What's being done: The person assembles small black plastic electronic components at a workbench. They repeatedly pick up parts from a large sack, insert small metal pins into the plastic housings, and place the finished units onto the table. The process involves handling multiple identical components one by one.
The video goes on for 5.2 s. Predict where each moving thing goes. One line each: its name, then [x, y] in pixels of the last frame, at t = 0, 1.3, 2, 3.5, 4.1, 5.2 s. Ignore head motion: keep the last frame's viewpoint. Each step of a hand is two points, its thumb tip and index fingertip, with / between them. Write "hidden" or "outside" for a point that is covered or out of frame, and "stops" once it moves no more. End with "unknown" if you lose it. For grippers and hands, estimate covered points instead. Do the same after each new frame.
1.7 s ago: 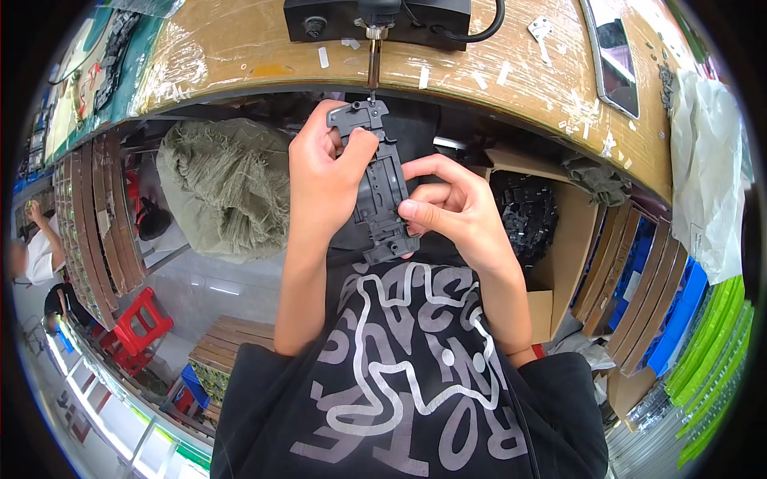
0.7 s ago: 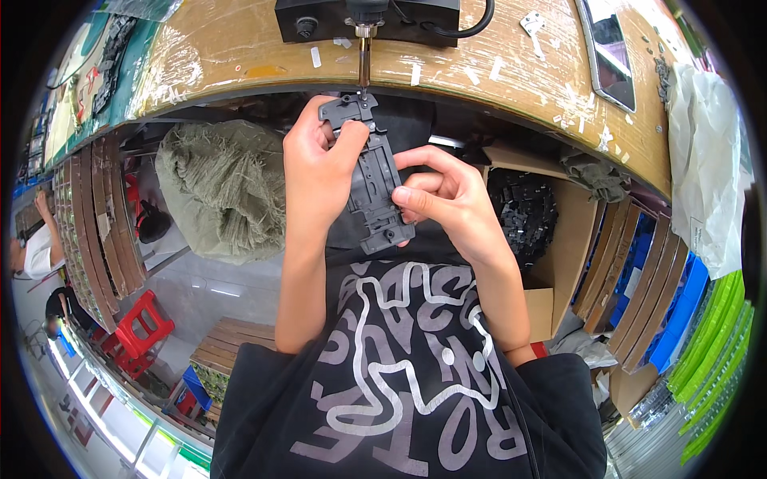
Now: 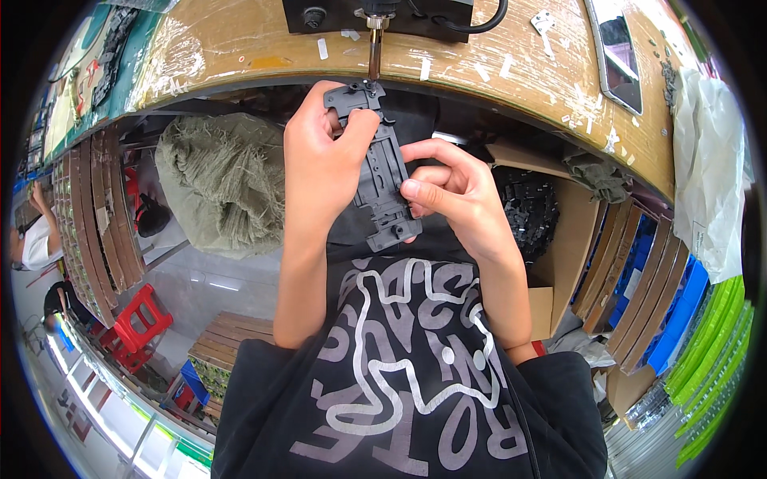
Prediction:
left hand: [368, 112]/[365, 101] [372, 113]/[369, 103] [223, 224]/[229, 218] [254, 144]/[257, 141] [255, 145]/[257, 143] [246, 157]/[246, 156]
right hand: [408, 188]/[403, 161] [405, 185]/[403, 160] [533, 236]/[535, 236] [652, 63]/[654, 53] [655, 59]/[659, 56] [657, 65]/[659, 57]

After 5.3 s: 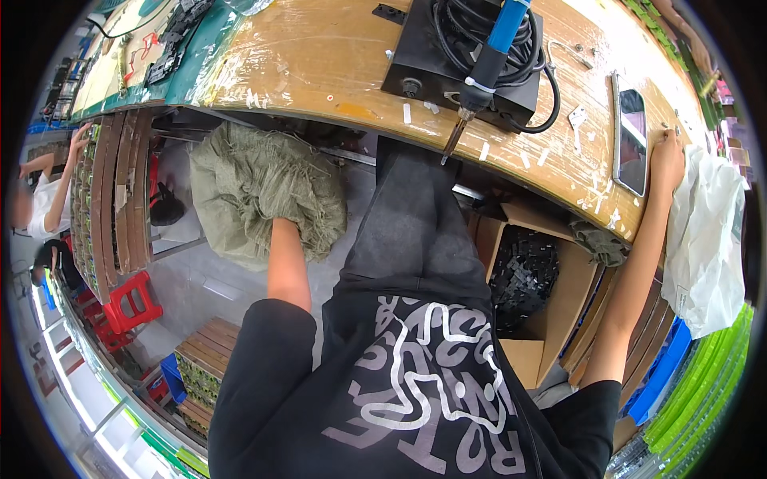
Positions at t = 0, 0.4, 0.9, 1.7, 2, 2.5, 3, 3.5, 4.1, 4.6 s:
black plastic chassis: hidden hidden hidden [239, 269] [255, 161] [263, 125] [275, 89] [288, 55] stops
left hand: [282, 175]/[281, 173] [283, 171]/[281, 170] [260, 190]/[254, 188] [216, 235]/[231, 237] [276, 183]/[265, 158] [348, 1]/outside [279, 32]/[273, 15] [256, 228]/[246, 216] [230, 216]/[218, 218] [248, 203]/[253, 203]

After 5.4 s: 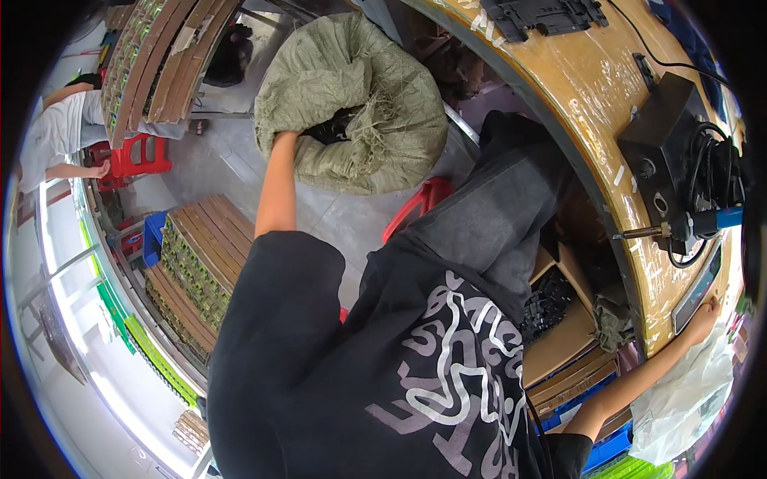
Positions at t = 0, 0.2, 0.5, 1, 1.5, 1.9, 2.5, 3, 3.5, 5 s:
bunch of black plastic chassis: hidden hidden hidden hidden hidden hidden hidden [304, 109] [270, 66] outside
left hand: [291, 92]/[280, 91] [298, 87]/[287, 86] [296, 92]/[286, 90] [291, 95]/[284, 93] [294, 88]/[286, 85] [292, 96]/[286, 92] [319, 128]/[311, 109] [304, 142]/[278, 102] [314, 68]/[288, 58] outside

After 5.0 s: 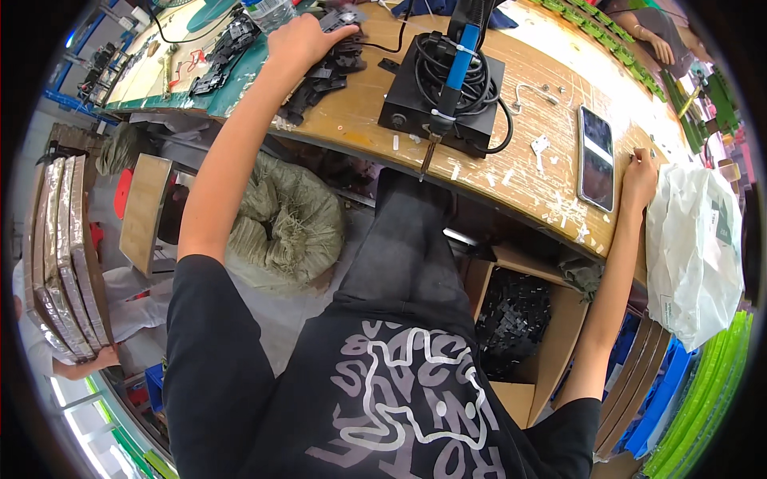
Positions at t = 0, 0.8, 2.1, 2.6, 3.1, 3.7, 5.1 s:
bunch of black plastic chassis: [333, 48] [324, 67] stops
black plastic chassis: hidden [308, 108] [445, 275] [448, 275] [447, 281] [391, 299] [401, 237]
left hand: [352, 31]/[305, 32] [307, 101]/[305, 87] [435, 284]/[441, 271] [436, 288]/[443, 274] [435, 296]/[440, 279] [417, 267]/[426, 262] [403, 199]/[406, 190]
right hand: [637, 155]/[636, 151] [633, 172]/[647, 164] [494, 259]/[514, 225] [494, 262]/[512, 243] [489, 271]/[492, 254] [441, 269]/[436, 260] [419, 258]/[421, 231]

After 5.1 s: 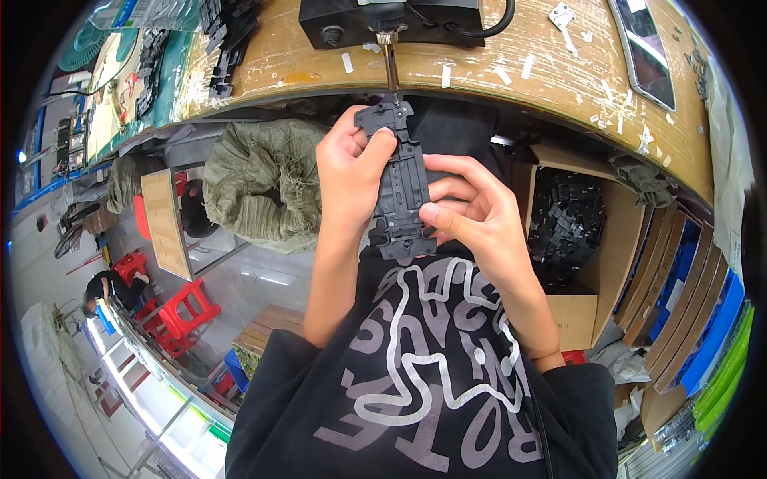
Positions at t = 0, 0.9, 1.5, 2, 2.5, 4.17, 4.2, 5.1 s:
left hand: [390, 130]/[391, 116] [384, 128]/[385, 112] [385, 123]/[390, 108] [385, 124]/[393, 108] [389, 120]/[392, 107] [203, 143]/[197, 134] [197, 140]/[188, 132] [232, 70]/[219, 60]
right hand: [428, 208]/[427, 166] [424, 207]/[424, 163] [426, 200]/[422, 160] [428, 197]/[424, 160] [428, 194]/[426, 156] [579, 226]/[589, 219] [589, 221]/[598, 215] [681, 42]/[678, 38]

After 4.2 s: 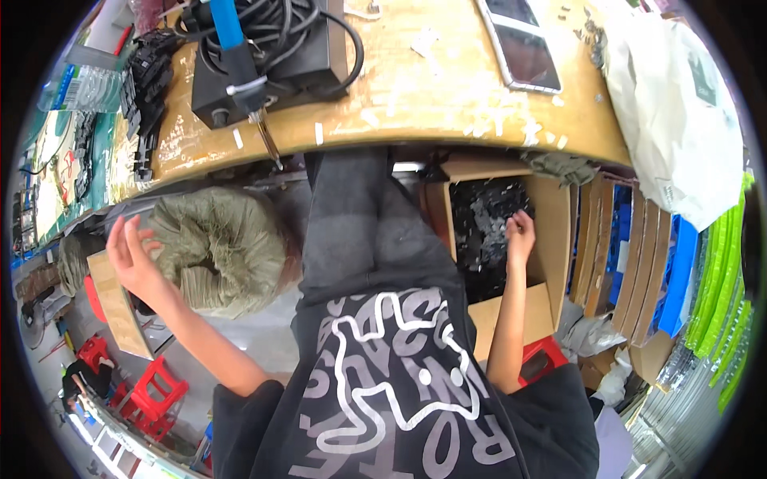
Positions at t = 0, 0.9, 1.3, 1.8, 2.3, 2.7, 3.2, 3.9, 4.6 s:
black plastic chassis: [146, 144] [145, 141] [150, 145] [174, 156] [290, 240] [357, 256] [351, 275] [351, 299] [370, 281]
small metal pin: hidden hidden hidden hidden [422, 188] [389, 244] [367, 260] [373, 283] [390, 251]
left hand: [130, 223]/[123, 216] [150, 153]/[139, 144] [127, 163]/[140, 164] [149, 166]/[161, 159] [303, 285]/[303, 237] [364, 282]/[352, 259] [359, 291]/[347, 282] [356, 312]/[351, 301] [374, 295]/[359, 286]
right hand: [512, 219]/[520, 210] [571, 18]/[567, 16] [564, 25]/[567, 18] [542, 52]/[542, 35] [433, 189]/[430, 182] [396, 247]/[390, 227] [377, 260]/[366, 244] [378, 280]/[375, 266] [400, 246]/[408, 235]

